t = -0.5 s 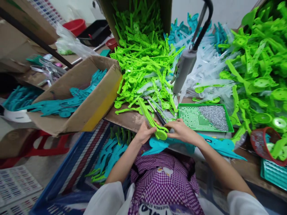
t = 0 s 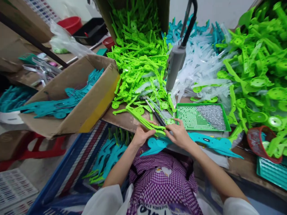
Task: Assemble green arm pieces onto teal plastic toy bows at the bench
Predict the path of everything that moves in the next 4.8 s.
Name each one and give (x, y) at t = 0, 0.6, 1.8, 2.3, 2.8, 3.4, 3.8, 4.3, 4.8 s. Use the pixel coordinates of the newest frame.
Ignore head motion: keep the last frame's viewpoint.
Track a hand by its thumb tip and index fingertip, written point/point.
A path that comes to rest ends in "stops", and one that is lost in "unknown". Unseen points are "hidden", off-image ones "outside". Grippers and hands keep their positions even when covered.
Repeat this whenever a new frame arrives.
green arm piece with translucent blade: (146, 123) (146, 126) (143, 118) (144, 122) (143, 123) (140, 123) (142, 123) (143, 122) (144, 121)
left hand: (156, 130)/(154, 124) (157, 135)/(154, 127) (149, 124)/(147, 119) (150, 129)/(148, 121) (150, 132)/(147, 123) (146, 129)/(143, 121) (149, 127)/(144, 123) (150, 127)/(147, 123) (152, 131)/(146, 121)
right hand: (165, 130)/(165, 131) (167, 134)/(163, 131) (248, 151)/(245, 145) (243, 156)/(238, 154) (224, 153)/(224, 150) (159, 132)/(158, 133) (162, 131)/(161, 132) (161, 130)/(158, 130) (161, 130)/(158, 130)

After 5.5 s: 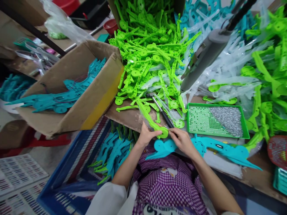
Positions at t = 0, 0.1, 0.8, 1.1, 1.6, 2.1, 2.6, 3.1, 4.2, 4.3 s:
green arm piece with translucent blade: (151, 121) (151, 121) (150, 122) (149, 123) (158, 118) (152, 127) (153, 126) (150, 127) stops
left hand: (162, 132)/(153, 121) (163, 131)/(153, 120) (164, 133)/(157, 122) (164, 133)/(160, 127) (166, 142)/(157, 124) (169, 138)/(163, 127) (171, 136)/(165, 129) stops
right hand: (170, 133)/(166, 133) (170, 132)/(167, 133) (169, 134)/(167, 130) (170, 134)/(167, 129) (170, 129)/(171, 135) (170, 128)/(174, 135) (170, 128)/(175, 134) (173, 133)/(170, 133) (170, 133)/(167, 133) (170, 133)/(167, 133)

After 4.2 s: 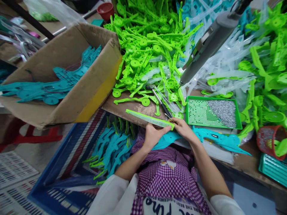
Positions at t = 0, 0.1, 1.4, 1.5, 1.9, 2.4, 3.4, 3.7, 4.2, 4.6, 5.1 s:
green arm piece with translucent blade: (150, 119) (150, 119) (153, 114) (154, 112) (154, 113) (154, 114) (153, 115) (154, 115) (155, 115) (153, 117) (153, 117)
left hand: (171, 127)/(166, 120) (170, 126)/(166, 120) (171, 124)/(166, 119) (172, 124)/(166, 117) (171, 123)/(165, 117) (170, 123)/(165, 117) (173, 126)/(167, 119) (173, 125)/(167, 119) (175, 126)/(167, 120) (157, 152)/(154, 142) (159, 137)/(155, 127)
right hand: (170, 124)/(167, 125) (170, 124)/(167, 125) (170, 122)/(168, 123) (170, 120)/(168, 122) (170, 121)/(167, 122) (169, 121)/(167, 123) (171, 122)/(169, 124) (170, 123)/(169, 124) (171, 125)/(169, 124) (170, 123)/(169, 122) (172, 118)/(169, 119)

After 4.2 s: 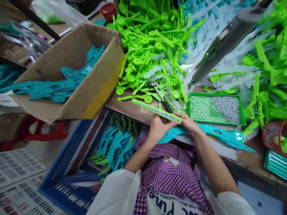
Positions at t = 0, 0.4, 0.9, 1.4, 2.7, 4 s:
green arm piece with translucent blade: (157, 111) (156, 114) (155, 114) (155, 112) (151, 110) (158, 108)
left hand: (178, 121)/(169, 116) (160, 148)/(157, 138) (162, 133)/(157, 123) (175, 119)/(175, 115) (155, 116)/(154, 113) (164, 135)/(159, 127)
right hand: (173, 121)/(171, 120) (172, 119)/(171, 119) (174, 115)/(171, 115) (174, 115)/(172, 116) (168, 118)/(167, 119) (168, 113)/(173, 118)

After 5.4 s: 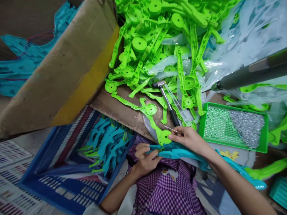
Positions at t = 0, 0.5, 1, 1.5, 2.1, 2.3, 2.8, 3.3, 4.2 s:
green arm piece with translucent blade: (156, 127) (154, 128) (150, 127) (151, 128) (151, 130) (150, 130) (148, 133) (151, 127) (149, 124)
thin metal pick: (173, 130) (173, 132) (173, 135) (171, 135) (170, 136) (169, 137) (168, 142) (169, 135) (169, 135)
left hand: (161, 152)/(157, 152) (160, 152)/(157, 153) (162, 153)/(157, 153) (163, 156)/(159, 150) (162, 157)/(160, 150) (162, 155)/(160, 150) (161, 153)/(162, 152) (164, 155)/(163, 147) (165, 154)/(166, 143)
right hand: (168, 136)/(173, 138) (169, 141)/(174, 141) (170, 144)/(174, 144) (168, 144)/(177, 145) (168, 146)/(175, 145) (167, 146)/(174, 145) (167, 149)/(171, 147) (169, 141)/(171, 134) (169, 141)/(175, 141)

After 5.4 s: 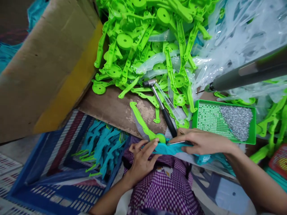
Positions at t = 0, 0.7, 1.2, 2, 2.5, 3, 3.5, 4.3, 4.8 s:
thin metal pick: (177, 142) (185, 134) (179, 138) (177, 138) (178, 144) (176, 141) (173, 141) (172, 140) (182, 135)
right hand: (184, 149)/(168, 145) (189, 139)/(182, 133) (185, 139)/(179, 141) (179, 140)/(175, 141) (178, 148)/(176, 147) (179, 148)/(177, 138) (180, 140)/(175, 141) (181, 140)/(176, 141) (188, 140)/(184, 138)

